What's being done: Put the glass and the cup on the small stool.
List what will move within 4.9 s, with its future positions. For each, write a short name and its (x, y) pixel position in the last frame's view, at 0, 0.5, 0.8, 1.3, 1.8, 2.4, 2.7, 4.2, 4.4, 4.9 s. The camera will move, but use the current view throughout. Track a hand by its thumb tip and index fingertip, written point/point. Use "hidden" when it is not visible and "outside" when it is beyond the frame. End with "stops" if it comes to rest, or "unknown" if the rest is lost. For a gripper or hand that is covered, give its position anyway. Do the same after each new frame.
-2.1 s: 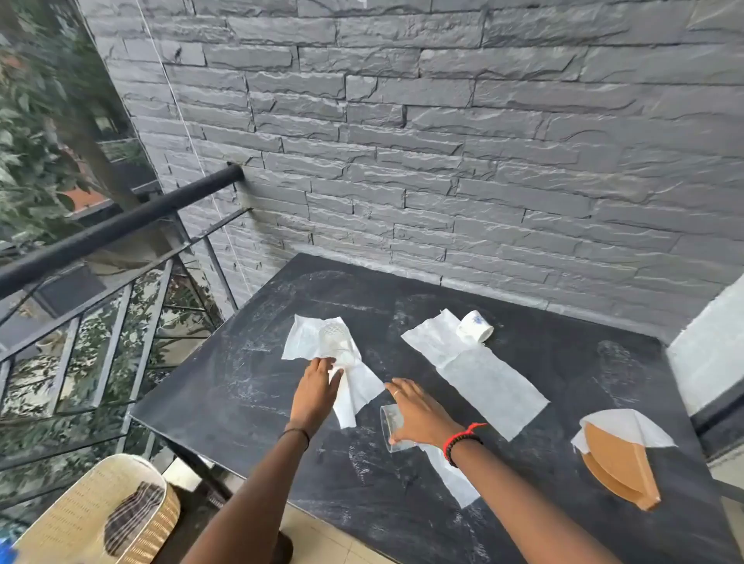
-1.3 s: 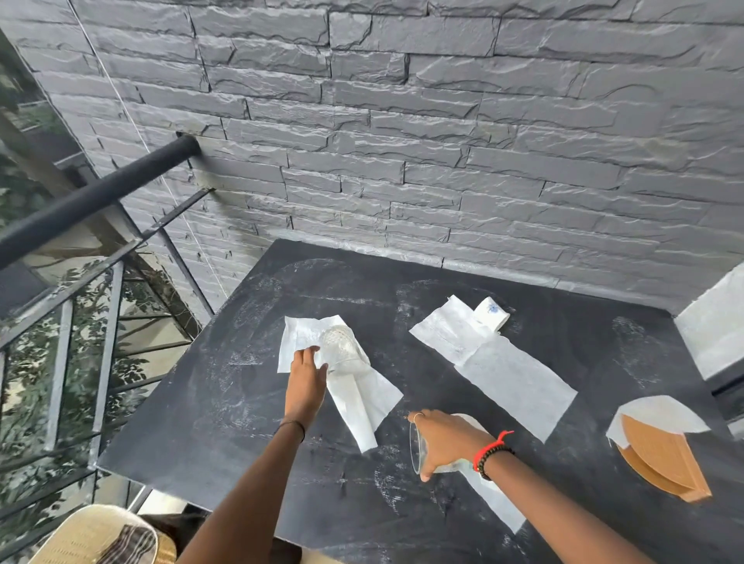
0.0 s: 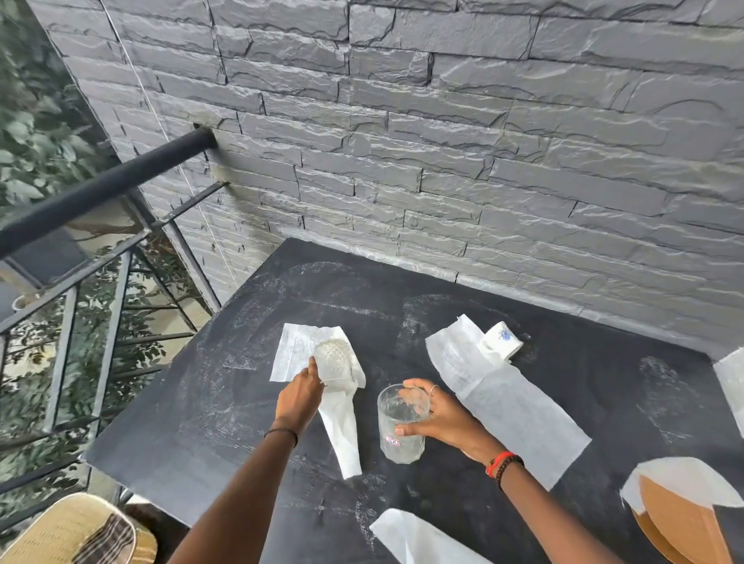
clear glass tumbler: (402, 423) (397, 411) (392, 405) (368, 400) (299, 423) outside outside outside outside outside
clear glass mug: (332, 362) (333, 349) (328, 348) (291, 359) (195, 442) outside outside outside stops
left hand: (316, 383)/(307, 354) (311, 366)/(304, 343) (310, 356)/(316, 355) (275, 377)/(284, 391) (180, 472)/(193, 482) outside outside outside outside outside
right hand: (395, 437)/(404, 388) (392, 423)/(397, 377) (386, 417)/(392, 370) (363, 420)/(368, 371) (289, 446)/(296, 389) outside/(106, 522) outside outside outside outside

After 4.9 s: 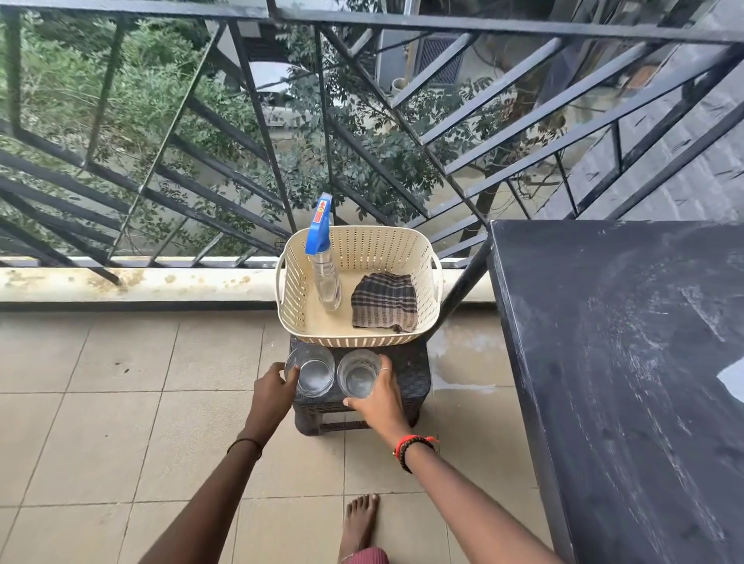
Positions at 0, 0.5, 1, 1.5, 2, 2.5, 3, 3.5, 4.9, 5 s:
left hand: (297, 365)/(289, 371) (292, 370)/(280, 376) (319, 399)/(321, 402) (620, 446)/(624, 445) outside outside outside outside outside outside
right hand: (339, 405)/(376, 359) (349, 408)/(393, 359) (387, 408)/(416, 365) (691, 505)/(690, 485) outside unknown

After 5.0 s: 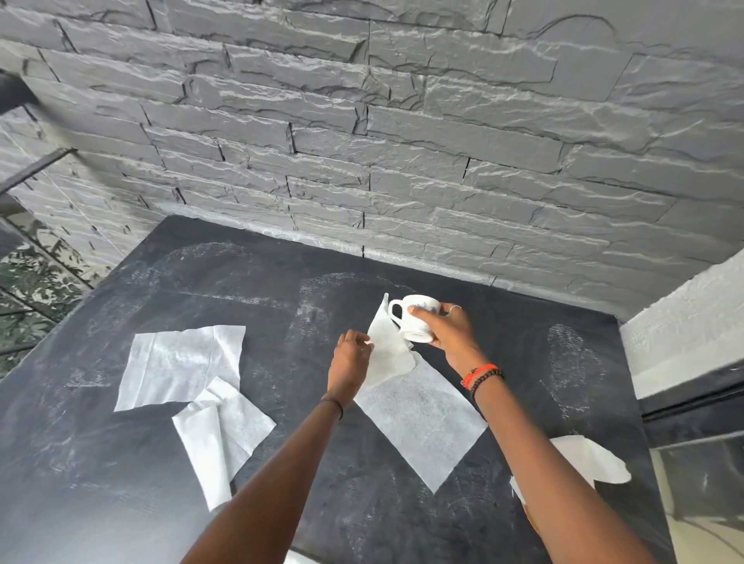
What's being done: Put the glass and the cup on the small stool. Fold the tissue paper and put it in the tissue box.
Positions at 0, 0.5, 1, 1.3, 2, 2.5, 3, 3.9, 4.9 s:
small white cup: (418, 317) (272, 373) outside outside outside outside outside outside hidden
left hand: (368, 343)/(366, 342) (222, 381)/(238, 379) outside outside outside outside outside outside (327, 424)/(340, 436)
right hand: (408, 310)/(419, 311) (254, 383)/(279, 357) outside/(3, 530) outside outside outside outside outside (357, 453)/(348, 448)

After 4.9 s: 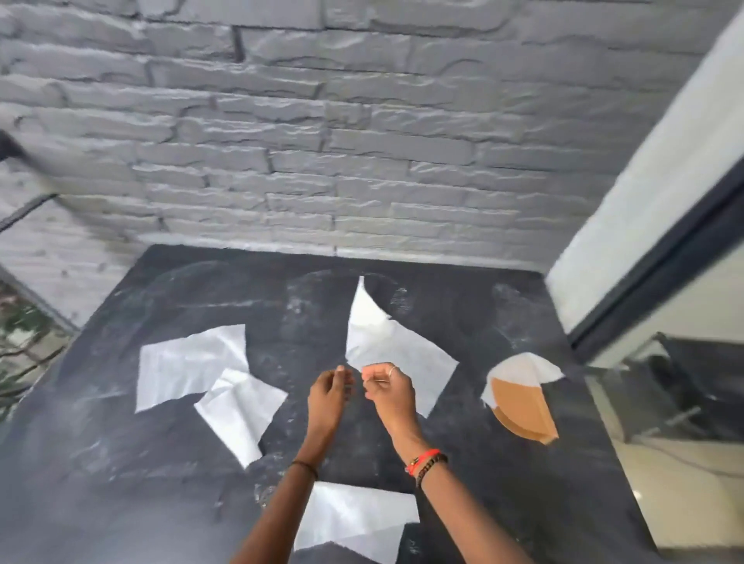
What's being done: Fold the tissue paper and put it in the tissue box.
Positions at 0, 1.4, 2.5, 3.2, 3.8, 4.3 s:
brown tissue holder: (523, 410) (521, 401) (522, 378) (505, 343) stops
white tissue sheet: (523, 370) (532, 369) (486, 344) (450, 336) (443, 341) (407, 369)
left hand: (340, 369)/(351, 377) (493, 380)/(496, 385) (451, 336)/(454, 340) (424, 326)/(428, 333) (427, 335)/(430, 340) (383, 353)/(382, 358)
right hand: (367, 384)/(361, 377) (509, 413)/(541, 388) (544, 389)/(539, 392) (524, 355)/(519, 359) (441, 356)/(452, 335) (437, 357)/(437, 355)

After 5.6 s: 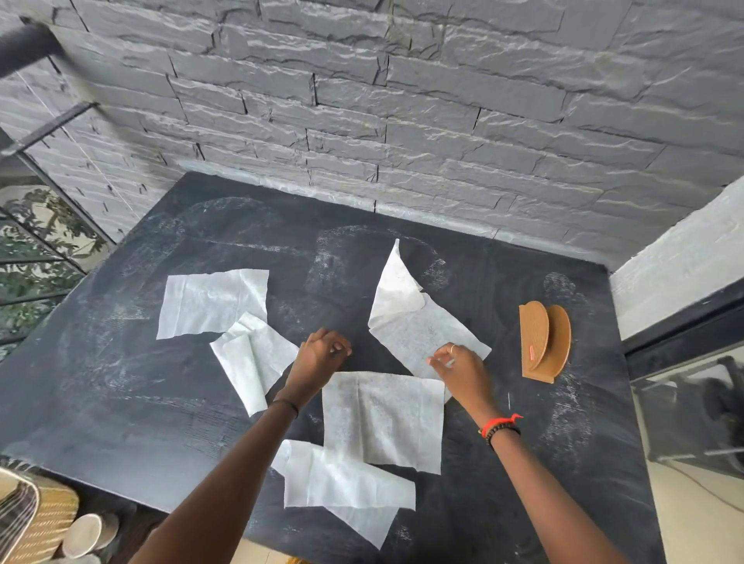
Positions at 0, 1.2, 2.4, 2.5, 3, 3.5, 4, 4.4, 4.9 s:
white tissue sheet: (430, 337) (463, 324) (375, 407) (372, 411) (376, 413) (360, 425) stops
white tissue sheet: (345, 486) (345, 486) (345, 486) (345, 486) (345, 486) (344, 477) (341, 473) (348, 471) (365, 439)
left hand: (343, 353)/(347, 353) (438, 320)/(437, 275) (335, 392)/(334, 377) (336, 397)/(330, 375) (327, 394)/(318, 388) (292, 470)/(317, 457) (313, 460)/(304, 451) (331, 425)/(320, 433) (330, 398)/(333, 396)
right hand: (430, 359)/(435, 362) (467, 312)/(455, 303) (424, 384)/(416, 369) (424, 385)/(416, 369) (419, 377)/(414, 368) (305, 523)/(328, 491) (275, 503)/(310, 478) (342, 438)/(348, 435) (392, 435)/(405, 432)

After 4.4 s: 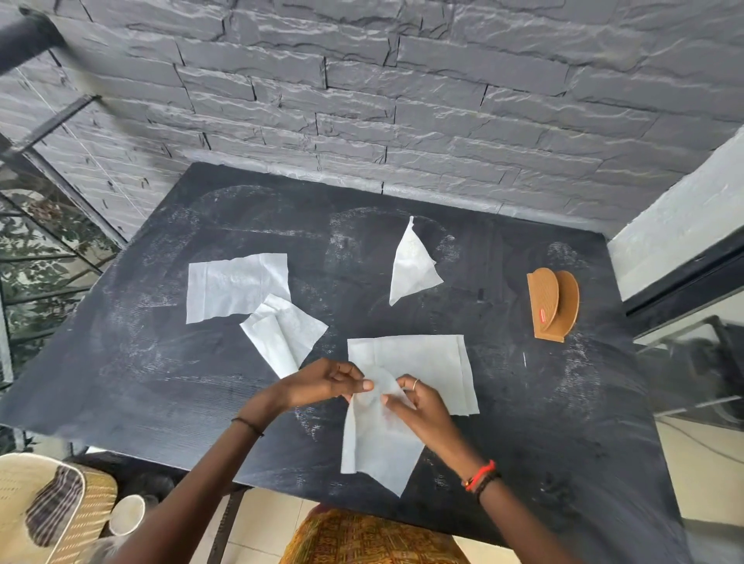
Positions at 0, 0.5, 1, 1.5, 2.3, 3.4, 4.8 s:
white tissue sheet: (382, 433) (395, 403) (415, 379) (408, 377) (410, 381) stops
crumpled white tissue sheet: (413, 267) (413, 267) (413, 267) (413, 267) (413, 267) (405, 275) (404, 326)
left hand: (373, 385)/(361, 395) (366, 364)/(368, 362) (366, 360)/(365, 358) (374, 365)/(357, 353) (366, 382)/(340, 356) (407, 234)/(403, 252) (388, 309)/(382, 314)
right hand: (381, 399)/(385, 397) (426, 393)/(435, 392) (451, 340)/(451, 342) (449, 359)/(447, 327) (457, 359)/(471, 356) (413, 253)/(410, 251) (448, 294)/(441, 294)

